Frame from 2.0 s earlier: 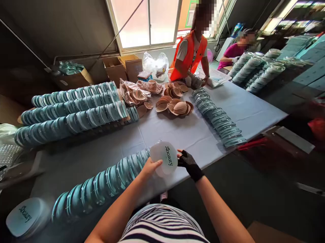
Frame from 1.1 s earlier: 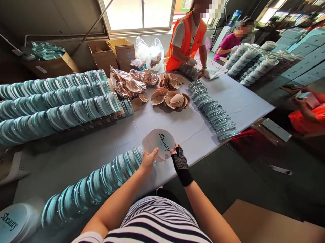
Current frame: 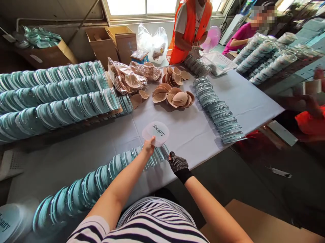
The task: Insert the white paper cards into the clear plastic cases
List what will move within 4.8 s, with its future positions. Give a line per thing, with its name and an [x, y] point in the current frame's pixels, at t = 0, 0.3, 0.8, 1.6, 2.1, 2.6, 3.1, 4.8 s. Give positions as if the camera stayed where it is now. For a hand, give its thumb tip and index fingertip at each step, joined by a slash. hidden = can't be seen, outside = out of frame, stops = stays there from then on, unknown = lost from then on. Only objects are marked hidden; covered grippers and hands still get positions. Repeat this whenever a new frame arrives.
stack of white paper cards: [155, 134] [155, 135] [158, 136] [146, 137] [146, 140] [147, 140] [147, 146] [140, 141]
white paper card: hidden hidden hidden [170, 157] [160, 156] hidden hidden hidden
left hand: [156, 135]/[154, 132] [155, 136]/[153, 133] [158, 138]/[157, 137] [145, 141]/[144, 138] [146, 140]/[144, 137] [146, 142]/[146, 140] [145, 148]/[145, 144] [140, 145]/[140, 142]
right hand: [169, 155]/[169, 155] [166, 155]/[165, 155] [163, 154]/[165, 158] [174, 161]/[174, 163] [162, 165]/[164, 163] unknown

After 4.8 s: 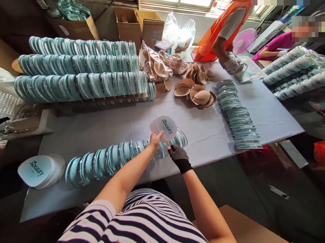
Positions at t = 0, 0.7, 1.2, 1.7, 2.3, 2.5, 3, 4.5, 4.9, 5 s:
stack of white paper cards: [164, 128] [147, 133] [153, 134] [153, 134] [154, 135] [151, 138] [143, 134] [140, 132] stops
white paper card: hidden [173, 155] [158, 154] [153, 155] hidden hidden hidden hidden hidden hidden
white paper card: hidden hidden hidden hidden hidden [154, 136] [154, 170] [143, 151] hidden hidden
left hand: [164, 131]/[162, 129] [147, 135]/[145, 132] [152, 135]/[150, 132] [152, 136]/[152, 134] [153, 138]/[153, 134] [150, 140]/[149, 137] [143, 135]/[141, 132] [140, 133]/[138, 130] stops
right hand: [169, 145]/[168, 146] [179, 161]/[178, 157] [162, 157]/[163, 157] [153, 156]/[151, 156] [167, 142]/[166, 142] [159, 143]/[163, 134] [161, 177]/[159, 175] [142, 157]/[140, 155] [145, 147]/[142, 155] [146, 147]/[142, 155]

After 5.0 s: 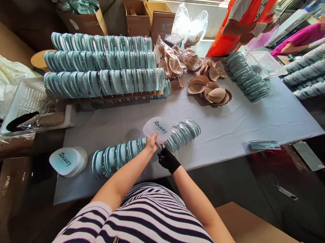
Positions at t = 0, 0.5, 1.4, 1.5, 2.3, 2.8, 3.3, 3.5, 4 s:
stack of white paper cards: [157, 130] [127, 128] [134, 146] [138, 145] [150, 130] [151, 131] [152, 131] [153, 132] [145, 136]
white paper card: hidden hidden [140, 143] [144, 144] [161, 148] hidden hidden hidden hidden
left hand: [157, 131]/[156, 129] [127, 133]/[125, 132] [138, 148]/[136, 143] [142, 149]/[139, 144] [149, 131]/[147, 127] [150, 132]/[149, 128] [152, 132]/[149, 128] [154, 134]/[151, 129] [150, 139]/[148, 136]
right hand: [163, 145]/[160, 152] [157, 149]/[160, 155] [145, 154]/[145, 143] [147, 152]/[146, 147] [164, 152]/[166, 151] [163, 150]/[163, 150] [162, 149]/[159, 151] [165, 136]/[167, 129] [155, 143]/[154, 138]

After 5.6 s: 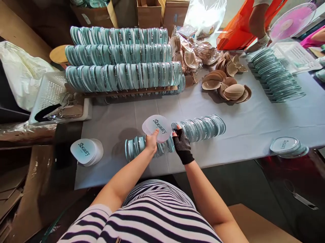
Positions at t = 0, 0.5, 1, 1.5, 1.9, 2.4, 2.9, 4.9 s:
stack of white paper cards: [157, 128] [152, 129] [146, 130] [145, 129] [147, 130] [146, 135] [138, 132] [98, 137]
white paper card: hidden [166, 145] [157, 148] hidden hidden hidden hidden hidden
white paper card: hidden hidden hidden hidden hidden [153, 132] [148, 153] hidden
left hand: [159, 129]/[155, 126] [154, 130]/[151, 127] [148, 130]/[145, 126] [147, 130]/[144, 127] [149, 131]/[145, 128] [145, 135]/[143, 132] [138, 131]/[136, 129] [100, 137]/[96, 136]
right hand: [172, 134]/[172, 129] [172, 153]/[171, 148] [161, 155]/[161, 153] [158, 151]/[157, 151] [157, 147]/[157, 148] [159, 140]/[158, 134] [150, 159]/[150, 155] unknown

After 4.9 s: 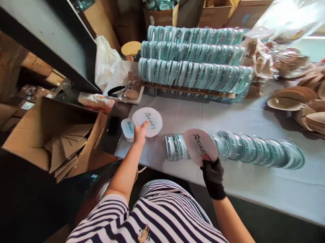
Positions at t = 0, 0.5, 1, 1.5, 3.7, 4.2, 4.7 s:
stack of white paper cards: [147, 122] [128, 127] stops
white paper card: hidden [179, 166] [175, 156] [175, 151] hidden hidden hidden
left hand: [148, 122]/[144, 120] [151, 133]/[143, 125] [169, 140]/[166, 135] [168, 139]/[165, 135] unknown

